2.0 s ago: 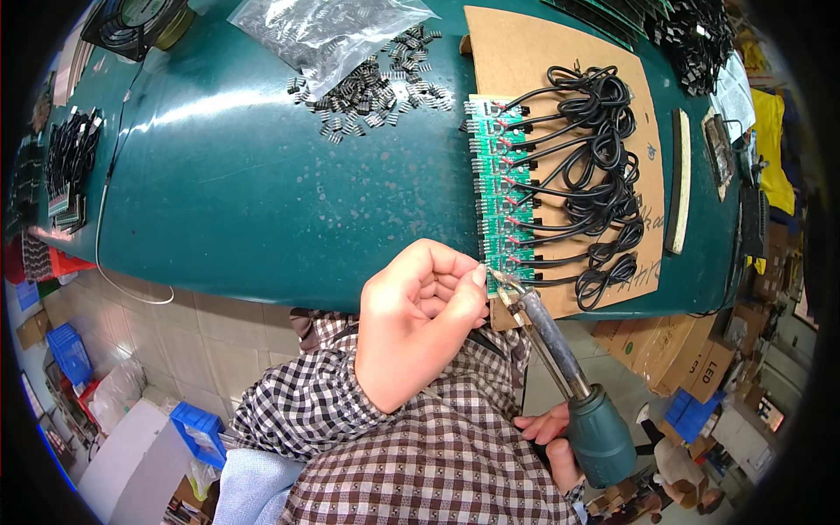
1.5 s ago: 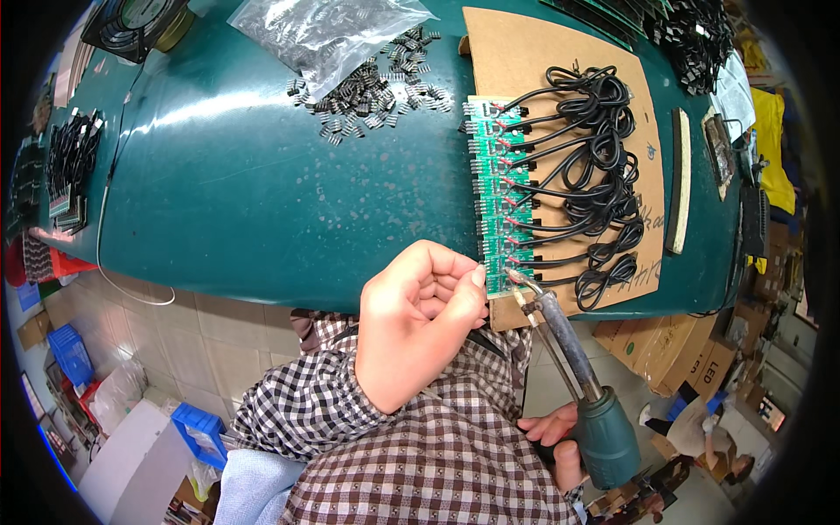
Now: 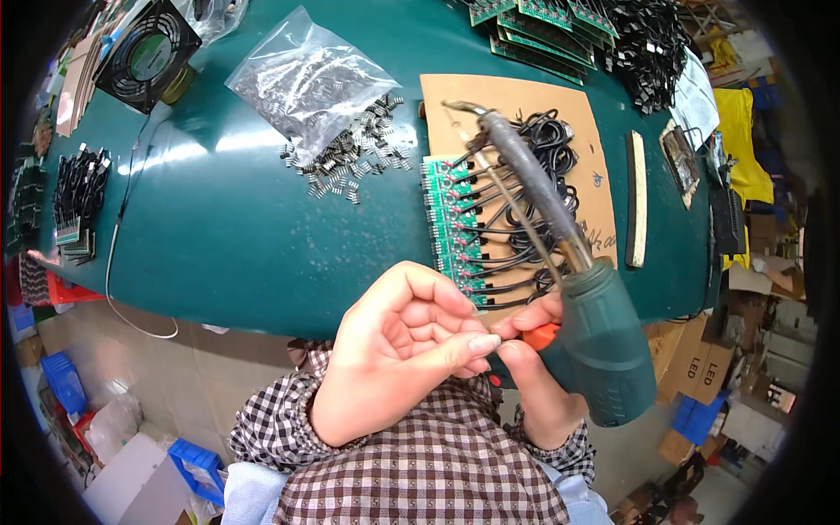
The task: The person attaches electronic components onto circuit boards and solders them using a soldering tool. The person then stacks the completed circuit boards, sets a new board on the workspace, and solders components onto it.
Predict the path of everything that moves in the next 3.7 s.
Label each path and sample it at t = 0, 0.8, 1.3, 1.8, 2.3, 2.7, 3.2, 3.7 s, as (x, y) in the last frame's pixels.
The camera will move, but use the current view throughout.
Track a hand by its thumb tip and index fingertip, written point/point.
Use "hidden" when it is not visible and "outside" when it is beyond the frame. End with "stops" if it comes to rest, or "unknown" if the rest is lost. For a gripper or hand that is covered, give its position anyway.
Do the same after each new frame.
green soldering gun: (587, 282) (527, 375) (606, 371) (586, 384) (573, 399) (565, 404) stops
small black pin connector: (496, 344) (465, 324) (451, 314) stops
left hand: (480, 338)/(454, 303) (467, 379)/(469, 362) (443, 314)/(442, 310) stops
right hand: (505, 341)/(522, 314) (477, 383)/(477, 364) (575, 414)/(560, 362) (560, 429)/(548, 381) (555, 442)/(538, 405) (553, 446)/(536, 414) (544, 447)/(531, 420) (542, 446)/(526, 424)

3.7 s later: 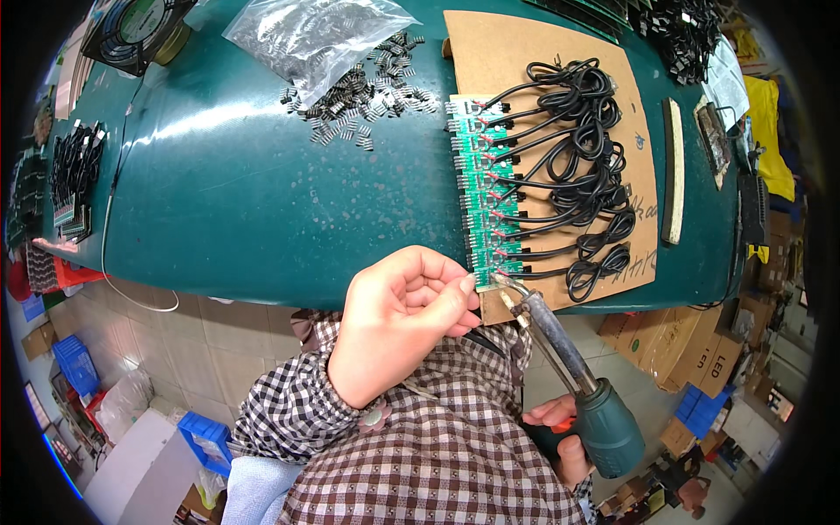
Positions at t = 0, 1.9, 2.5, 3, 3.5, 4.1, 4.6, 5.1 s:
green soldering gun: (591, 391) (586, 400) (585, 392) (582, 390) (590, 399) (625, 387) (703, 337) (736, 290)
long green circuit board with black cables: (488, 189) (488, 189) (488, 189) (488, 189) (488, 189) (488, 189) (477, 201) (362, 107)
right hand: (570, 439)/(551, 411) (561, 448)/(559, 407) (567, 441)/(556, 408) (561, 440)/(552, 404) (569, 445)/(561, 412) (606, 434)/(587, 397) (703, 347)/(687, 324) (733, 315)/(719, 298)

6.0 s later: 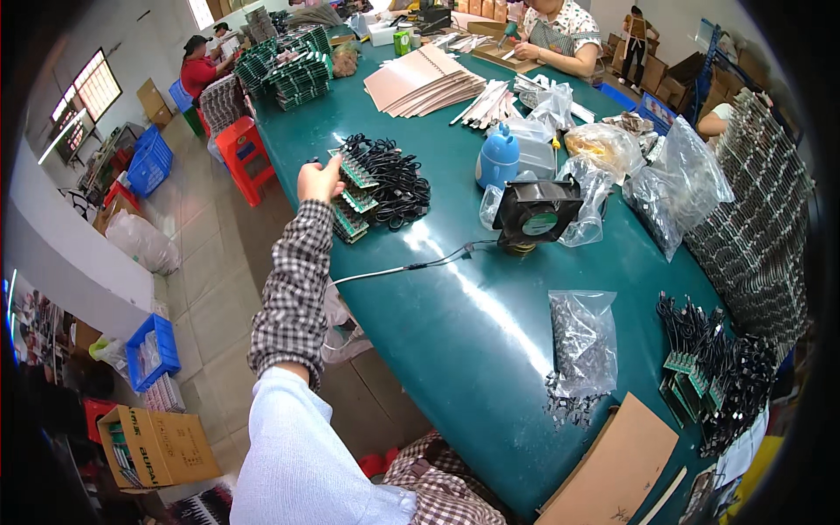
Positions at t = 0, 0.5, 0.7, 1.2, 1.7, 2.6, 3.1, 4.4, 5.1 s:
long green circuit board with black cables: (354, 171) (344, 177) (345, 191) (360, 197) stops
short green circuit board with black cables: hidden hidden hidden hidden (713, 392) (713, 392) (707, 372) (746, 293) (682, 403)
left hand: (341, 159)/(323, 168) (343, 160)/(326, 153) (332, 176)/(309, 179) unknown
right hand: outside outside outside outside outside outside (704, 453)/(721, 438) (714, 402)/(724, 388) unknown

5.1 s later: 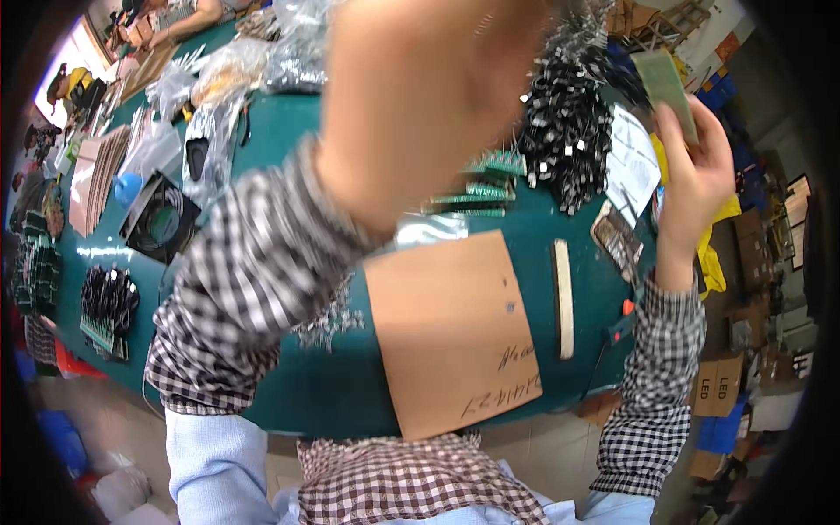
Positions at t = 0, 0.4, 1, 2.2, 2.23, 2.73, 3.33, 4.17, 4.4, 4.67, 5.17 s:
green soldering gun: (627, 319) (627, 319) (627, 319) (627, 319) (627, 319) (627, 319) (627, 319) (645, 317) (693, 344) (776, 360) (781, 355)
short green circuit board with black cables: (411, 231) (411, 343) (402, 330) (396, 315) (399, 315) (395, 312) (394, 316) (395, 315) (397, 317) (395, 320) (394, 325)
short green circuit board with black cables: (664, 92) (645, 297) (424, 386) (411, 371) (411, 371) (410, 365) (401, 370) stops
left hand: (514, 32)/(540, 1) (425, 380)/(435, 370) (397, 338)/(384, 304) (394, 349)/(386, 335) (396, 349)/(388, 335) (393, 340)/(390, 345) (382, 349)/(382, 350) (396, 339)/(385, 336) (400, 349)/(390, 344) (398, 350)/(391, 353) (373, 352)/(372, 344)
right hand: (668, 109)/(678, 97) (644, 313)/(658, 300) (422, 430)/(426, 413) unknown

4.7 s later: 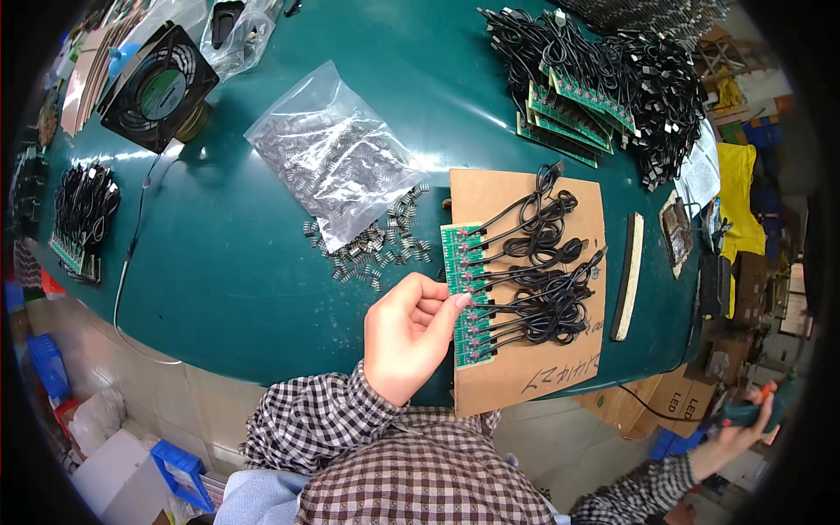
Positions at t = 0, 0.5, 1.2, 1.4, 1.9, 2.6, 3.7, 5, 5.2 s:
green soldering gun: (774, 400) hidden (666, 334) (609, 293) (576, 301) (607, 294) (567, 356) (556, 352) (558, 350)
small black pin connector: hidden hidden hidden (488, 315) (503, 339) (455, 284) (451, 254) stops
left hand: (464, 300)/(450, 302) (435, 300)/(433, 288) (429, 281)/(424, 273) (474, 319)/(475, 306) (483, 355)/(488, 334) (448, 294)/(448, 294) (442, 261)/(442, 265) stops
right hand: (766, 401)/(772, 383) (780, 393)/(786, 361) (651, 362)/(637, 332) (550, 346)/(568, 310) (504, 341)/(522, 324) (570, 357)/(567, 312) (549, 404)/(534, 396) (541, 402)/(527, 397) (540, 402)/(528, 397)

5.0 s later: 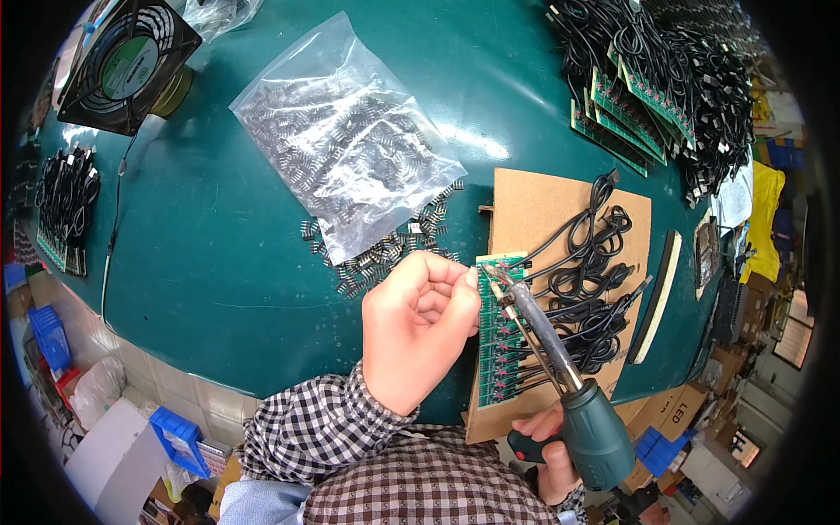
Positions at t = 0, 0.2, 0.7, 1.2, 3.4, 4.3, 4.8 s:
right hand: (555, 445)/(540, 428) (555, 445)/(541, 428) (548, 446)/(539, 431) (547, 446)/(536, 436) (561, 443)/(541, 433) (571, 449)/(566, 407) (571, 444)/(556, 416)

